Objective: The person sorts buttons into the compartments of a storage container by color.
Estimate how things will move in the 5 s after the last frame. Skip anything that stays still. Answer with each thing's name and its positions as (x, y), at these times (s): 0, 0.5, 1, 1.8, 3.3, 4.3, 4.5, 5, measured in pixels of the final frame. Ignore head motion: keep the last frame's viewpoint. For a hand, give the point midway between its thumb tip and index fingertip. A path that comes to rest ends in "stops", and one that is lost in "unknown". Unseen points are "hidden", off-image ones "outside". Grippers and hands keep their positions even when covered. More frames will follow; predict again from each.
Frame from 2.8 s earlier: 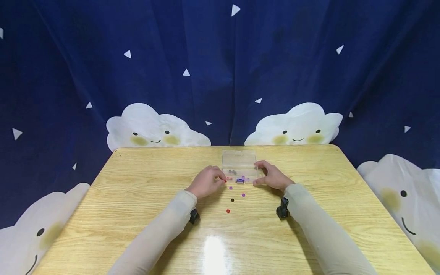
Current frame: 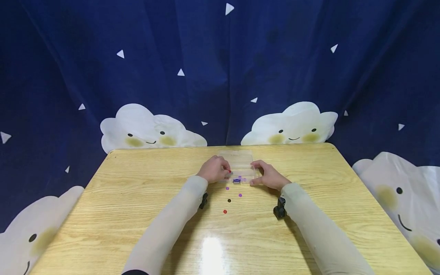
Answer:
black button: (229, 200) (229, 200) (229, 200) (229, 200) (229, 201) (226, 191) (225, 187) (222, 180)
left hand: (231, 172) (230, 173) (228, 177) (230, 196) (229, 200) (228, 192) (226, 188) (223, 181)

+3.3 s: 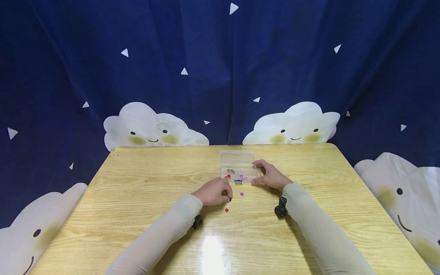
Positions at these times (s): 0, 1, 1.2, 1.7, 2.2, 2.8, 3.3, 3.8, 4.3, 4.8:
black button: (230, 199) (228, 190) (227, 186) (224, 179) (222, 176) (220, 171) (223, 168) (226, 165) (230, 164) (234, 165)
left hand: (231, 199) (230, 191) (228, 187) (225, 180) (223, 176) (222, 172) (225, 169) (227, 166) (231, 165) (235, 166)

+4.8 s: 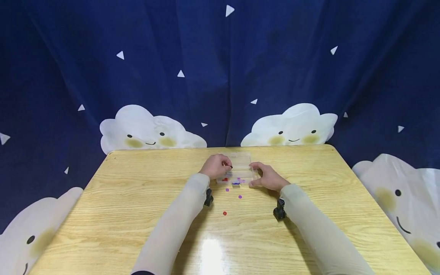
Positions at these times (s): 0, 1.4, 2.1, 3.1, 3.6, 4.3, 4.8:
left hand: (232, 168) (230, 169) (228, 187) (228, 190) (229, 190) (228, 194) (228, 190)

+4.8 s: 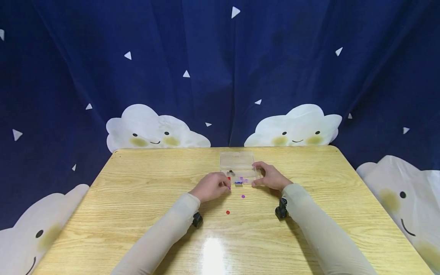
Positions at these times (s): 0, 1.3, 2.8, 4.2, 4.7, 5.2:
purple button: (230, 189) (236, 176) (246, 175) stops
left hand: (231, 189) (237, 176) (247, 175) (242, 176) (241, 186) (245, 194)

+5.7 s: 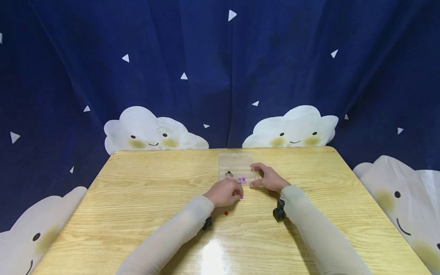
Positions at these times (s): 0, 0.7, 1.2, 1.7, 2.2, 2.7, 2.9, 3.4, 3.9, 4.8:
purple button: (242, 197) (242, 198) (242, 197) (241, 197) (241, 197) (240, 198) (240, 198) (237, 193) (234, 184) (233, 176)
left hand: (243, 197) (244, 197) (244, 197) (244, 197) (242, 198) (242, 198) (242, 198) (239, 192) (236, 184) (235, 177)

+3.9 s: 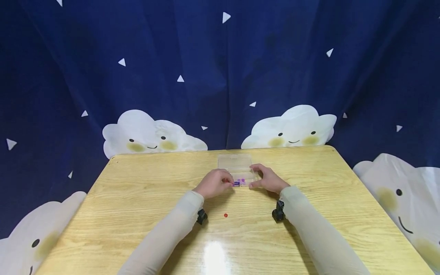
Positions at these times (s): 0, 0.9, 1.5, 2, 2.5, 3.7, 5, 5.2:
purple button: (232, 185) (232, 178) (236, 175) (238, 175) (242, 177) stops
left hand: (235, 185) (234, 179) (237, 177) (240, 175) (244, 176) (240, 184) (226, 211) (228, 212)

